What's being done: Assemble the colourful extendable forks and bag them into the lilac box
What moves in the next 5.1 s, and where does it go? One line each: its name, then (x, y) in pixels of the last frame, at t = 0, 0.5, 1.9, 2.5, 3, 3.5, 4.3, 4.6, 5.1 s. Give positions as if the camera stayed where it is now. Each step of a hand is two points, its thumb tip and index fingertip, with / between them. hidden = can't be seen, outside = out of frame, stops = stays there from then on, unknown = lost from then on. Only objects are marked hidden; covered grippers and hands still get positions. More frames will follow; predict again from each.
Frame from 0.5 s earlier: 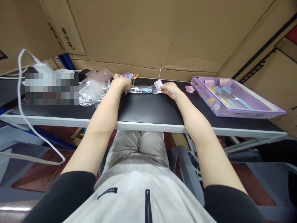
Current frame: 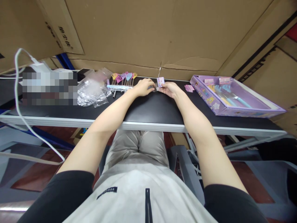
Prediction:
blue fork in clear bag: (133, 89) (131, 89) (129, 91) stops
left hand: (152, 89)/(155, 88) (151, 92)/(156, 87) (154, 93)/(154, 87) (154, 93)/(155, 86) (154, 93)/(154, 82) stops

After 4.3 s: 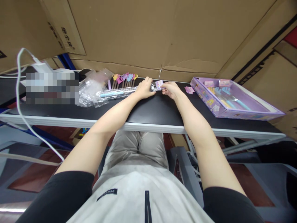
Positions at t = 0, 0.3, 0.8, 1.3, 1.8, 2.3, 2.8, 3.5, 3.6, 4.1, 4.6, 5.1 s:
right hand: (160, 88)/(161, 85) (159, 89)/(161, 86) (158, 90)/(161, 87) (160, 86)/(161, 85) (158, 86)/(160, 85) (158, 87)/(159, 86) (156, 87)/(158, 87) (156, 88)/(158, 86) (156, 87)/(158, 86) (158, 85)/(161, 84) (155, 78)/(158, 84) (158, 84)/(159, 85)

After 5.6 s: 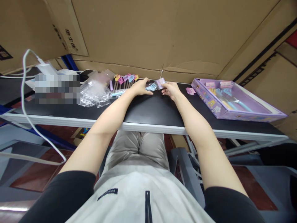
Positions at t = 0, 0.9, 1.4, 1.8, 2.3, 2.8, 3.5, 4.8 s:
blue fork in clear bag: (135, 90) (146, 85) (145, 84) (145, 84) (145, 85) (141, 81) (148, 82) hidden
small pink label card: (161, 84) (158, 71) (146, 70) (144, 72) (141, 69) (125, 67) hidden hidden
left hand: (151, 95)/(149, 82) (148, 84)/(147, 79) (147, 84)/(146, 80) (145, 84)/(146, 81) (147, 87)/(145, 80) (148, 85)/(142, 73) (149, 81)/(146, 77) (151, 90)/(154, 90)
right hand: (161, 85)/(162, 85) (165, 77)/(168, 79) (144, 91)/(147, 80) (145, 95)/(144, 83) (148, 95)/(146, 91) (149, 93)/(149, 88) (153, 88)/(151, 85) unknown

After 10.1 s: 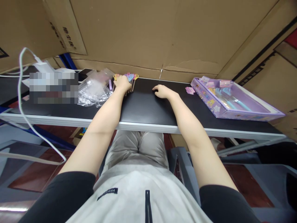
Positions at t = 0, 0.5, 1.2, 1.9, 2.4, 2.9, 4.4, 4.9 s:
purple-headed extendable fork: (124, 77) (125, 77) (124, 79) (140, 73) (155, 79) (156, 80) (158, 78) (159, 78)
left hand: (130, 85)/(126, 80) (132, 84)/(127, 82) (124, 84)/(120, 79) (137, 80)/(136, 79) (146, 82)/(145, 82) (134, 86)/(130, 82) (124, 86)/(124, 81) (122, 76)/(115, 71)
right hand: (157, 93)/(151, 90) (157, 93)/(152, 90) (157, 93)/(152, 90) (151, 84)/(148, 82) (153, 80)/(152, 83) (154, 80)/(154, 82) (154, 79)/(154, 81) (153, 78)/(154, 80)

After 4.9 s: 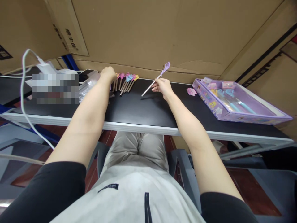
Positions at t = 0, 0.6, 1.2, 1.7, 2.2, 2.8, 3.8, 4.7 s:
empty clear plastic bag: (94, 80) (103, 73) (97, 81) stops
left hand: (122, 76)/(116, 71) (111, 86)/(110, 81) (116, 83)/(114, 80) (119, 81)/(120, 79) (130, 86)/(135, 78) (134, 86)/(136, 85) (135, 83)/(139, 82) (135, 81)/(139, 79)
right hand: (153, 78)/(154, 81) (154, 80)/(154, 82) (154, 80)/(154, 82) (154, 79)/(154, 82) (155, 78)/(157, 79) (160, 74)/(161, 78) (161, 73)/(163, 77) (166, 72)/(163, 76)

